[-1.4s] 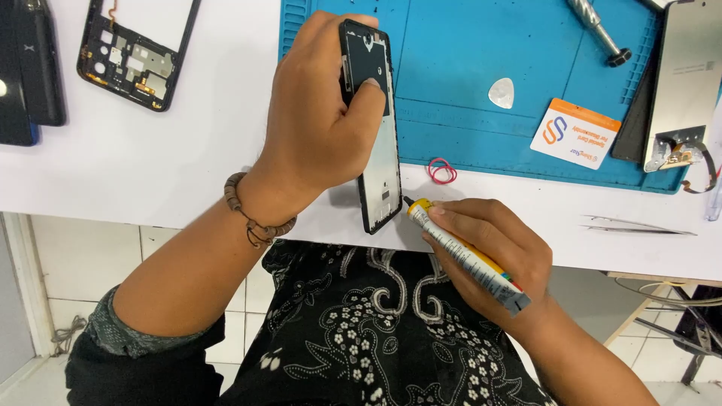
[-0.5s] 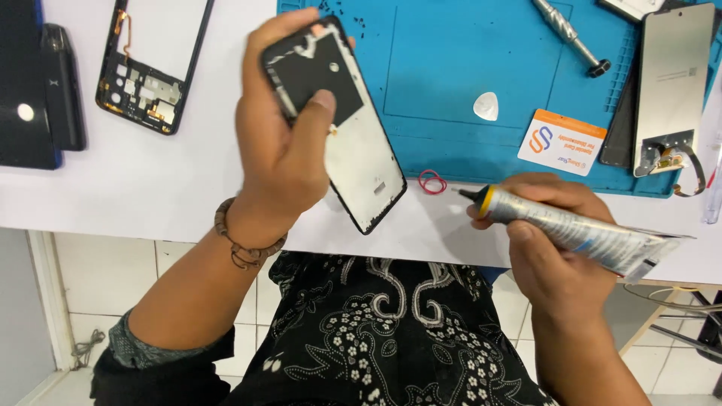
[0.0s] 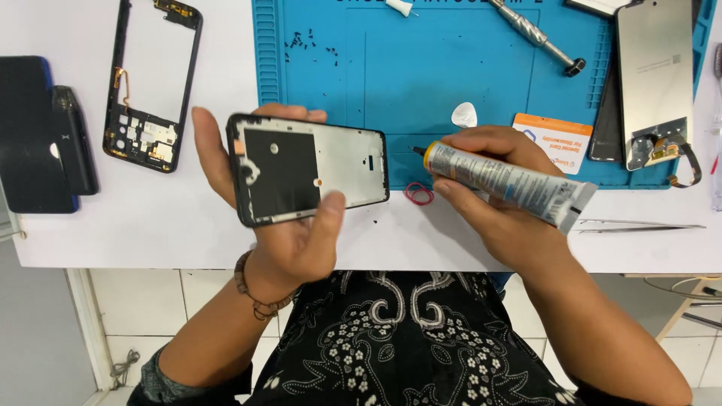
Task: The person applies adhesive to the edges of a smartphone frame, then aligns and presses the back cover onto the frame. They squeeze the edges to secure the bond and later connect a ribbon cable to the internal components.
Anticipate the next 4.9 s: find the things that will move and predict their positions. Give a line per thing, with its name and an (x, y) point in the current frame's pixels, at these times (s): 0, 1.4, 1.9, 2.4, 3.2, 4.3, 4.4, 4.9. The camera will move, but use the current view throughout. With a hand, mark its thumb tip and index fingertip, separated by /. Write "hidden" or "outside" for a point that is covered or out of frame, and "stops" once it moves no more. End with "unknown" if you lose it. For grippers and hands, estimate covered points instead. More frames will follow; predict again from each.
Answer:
phone chassis with silver and black plate: (316, 169) (308, 198) (312, 199) (315, 198) (316, 190) (344, 190) (350, 185) (345, 190)
yellow and silver glue tube: (504, 183) (459, 184) (465, 203) (469, 220) (577, 198) (559, 206) (539, 194) (466, 163)
left hand: (330, 189)/(204, 113) (346, 228)/(200, 169) (350, 223)/(205, 169) (354, 224)/(209, 170) (343, 226)/(212, 151) (328, 228)/(313, 172) (343, 224)/(318, 137) (351, 192)/(322, 108)
right hand: (437, 180)/(457, 144) (401, 169)/(413, 151) (407, 191)/(418, 171) (415, 210)/(422, 187) (509, 193)/(514, 159) (477, 190)/(494, 164) (458, 179)/(482, 148) (405, 152)/(421, 127)

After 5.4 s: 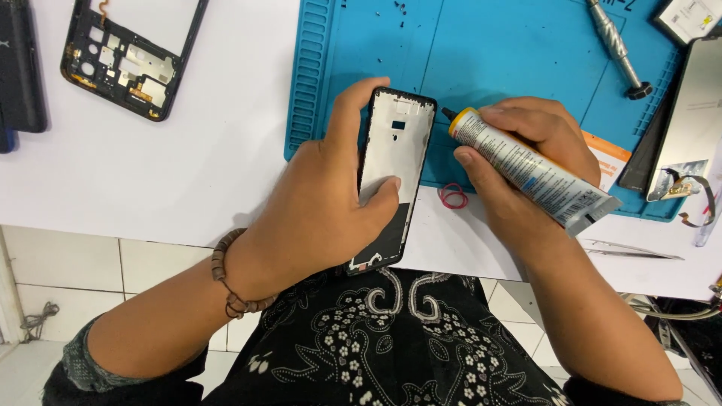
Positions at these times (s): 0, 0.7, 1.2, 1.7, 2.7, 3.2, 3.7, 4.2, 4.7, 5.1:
phone chassis with silver and black plate: (390, 180) (391, 182) (388, 180) (389, 181) (389, 182) (389, 182) (389, 183) (389, 184) (445, 112) (449, 49)
yellow and silver glue tube: (528, 168) (518, 176) (501, 193) (495, 215) (476, 272) (468, 300) (451, 325) (486, 304) (643, 243) (579, 165)
left hand: (392, 182)/(387, 86) (386, 180)/(386, 91) (388, 179)/(380, 92) (388, 179)/(382, 91) (386, 179)/(382, 93) (384, 178)/(380, 91) (383, 179)/(383, 99) (379, 183)/(383, 95) (434, 102)/(417, 14) (440, 39)/outside
right hand: (461, 140)/(489, 119) (459, 138)/(482, 132) (449, 153)/(469, 147) (444, 176)/(464, 172) (432, 236)/(450, 228) (425, 264)/(441, 257) (413, 289)/(426, 280) (422, 300)/(426, 287) (564, 231)/(615, 188) (510, 162)/(539, 141)

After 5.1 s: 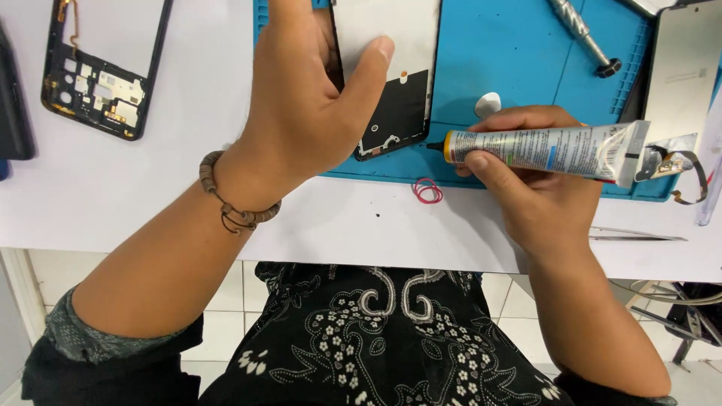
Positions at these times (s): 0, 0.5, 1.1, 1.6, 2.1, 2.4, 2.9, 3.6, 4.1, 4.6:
phone chassis with silver and black plate: (389, 47) (390, 48) (391, 50) (393, 50) (392, 48) (391, 50) (415, 109) (425, 139) (409, 142) (393, 140)
yellow and silver glue tube: (539, 150) (526, 142) (530, 148) (542, 152) (590, 193) (582, 185) (648, 225) (631, 215) (572, 131) (504, 98)
left hand: (380, 39)/outside (381, 40)/outside (381, 45)/outside (384, 45)/outside (387, 46)/outside (385, 43)/outside (401, 108)/(452, 9) (419, 142)/(501, 63) (360, 195)/(361, 94) (349, 172)/(338, 81)
right hand: (472, 153)/(499, 130) (458, 149)/(495, 124) (464, 147)/(497, 129) (472, 145)/(504, 126) (533, 182)/(575, 165) (509, 187)/(566, 152) (607, 237)/(610, 188) (577, 208)/(603, 168) (488, 136)/(534, 102) (429, 104)/(454, 78)

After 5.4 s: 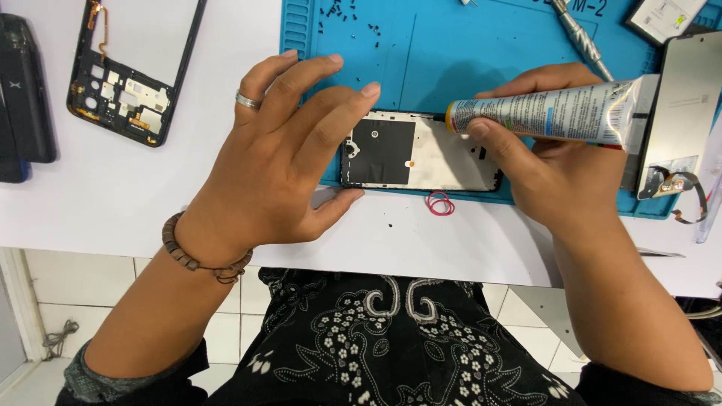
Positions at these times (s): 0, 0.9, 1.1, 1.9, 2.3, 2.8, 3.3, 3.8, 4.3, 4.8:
phone chassis with silver and black plate: (420, 152) (424, 150) (424, 150) (425, 150) (427, 151) (426, 151) (435, 150) stops
yellow and silver glue tube: (544, 115) (580, 123) (588, 125) (511, 192) (535, 192) (561, 195) (673, 218) outside (627, 237) (621, 247)
small white glue cap: outside outside outside outside outside outside outside outside (614, 223) (593, 243)
left hand: (370, 178)/(372, 95) (371, 178)/(373, 96) (369, 182)/(373, 96) (368, 182)/(370, 97) (372, 181)/(372, 96) (371, 184)/(373, 95) (403, 162)/(399, 70) outside (642, 237)/(617, 213) (614, 254)/(612, 249)
right hand: (474, 119)/(507, 95) (518, 120)/(551, 102) (526, 120)/(559, 105) (451, 196)/(469, 164) (471, 193)/(489, 168) (494, 193)/(516, 171) (586, 195)/(628, 182) outside (572, 246)/(600, 194) (557, 261)/(574, 199)

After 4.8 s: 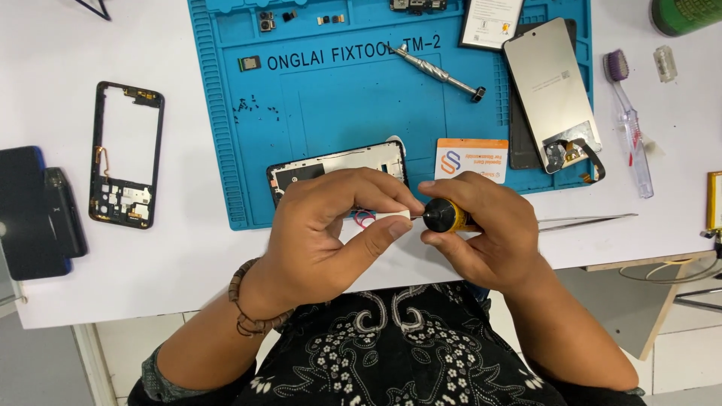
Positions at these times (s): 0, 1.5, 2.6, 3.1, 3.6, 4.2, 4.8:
phone chassis with silver and black plate: (337, 171) (337, 171) (337, 171) (337, 171) (338, 185) (333, 190) (335, 184)
yellow and silver glue tube: (453, 217) (444, 225) (508, 267) (611, 201) (702, 143) stops
small white glue cap: (393, 217) (428, 221) (488, 265) hidden hidden hidden hidden
silver-backed display panel with ribbon cable: (552, 94) (552, 94) (552, 94) (552, 94) (552, 94) (552, 91) (650, 124)
left hand: (405, 220)/(407, 217) (421, 233)/(440, 197) (461, 306)/(472, 230) (294, 238)/(252, 157) (297, 226)/(269, 164) (293, 231)/(265, 166) (320, 230)/(288, 142)
right hand: (423, 241)/(428, 189) (437, 238)/(439, 194) (515, 293)/(476, 236) unknown

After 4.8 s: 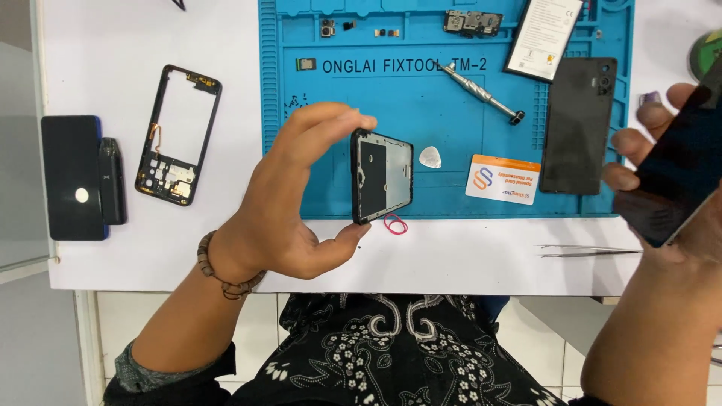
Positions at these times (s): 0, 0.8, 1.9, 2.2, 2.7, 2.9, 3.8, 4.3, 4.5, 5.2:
phone chassis with silver and black plate: (384, 176) (374, 148) (386, 147) (390, 149) (388, 150) (385, 148) (372, 134) (365, 176) (359, 168) (362, 167)
silver-backed display panel with ribbon cable: (684, 158) (681, 24) (576, 47) (573, 45) (587, 44) (610, 50) (621, 102) (619, 76) (624, 84) (629, 108)
left hand: (366, 215)/(358, 127) (316, 156)/(327, 13) (341, 132)/(384, 74) (341, 129)/(391, 77) (341, 134)/(385, 74) (340, 136)/(373, 65) (325, 124)/(341, 45) (332, 141)/(414, 97) (320, 135)/(403, 82) (328, 131)/(406, 82)
right hand: (717, 158)/(673, 91) (701, 44)/(641, 1) (639, 60)/(535, 49) (636, 54)/(534, 47) (646, 62)/(560, 30) (668, 71)/(588, 22) (643, 143)/(642, 53) (620, 123)/(595, 52) (600, 140)/(594, 57) (570, 177)/(577, 83)

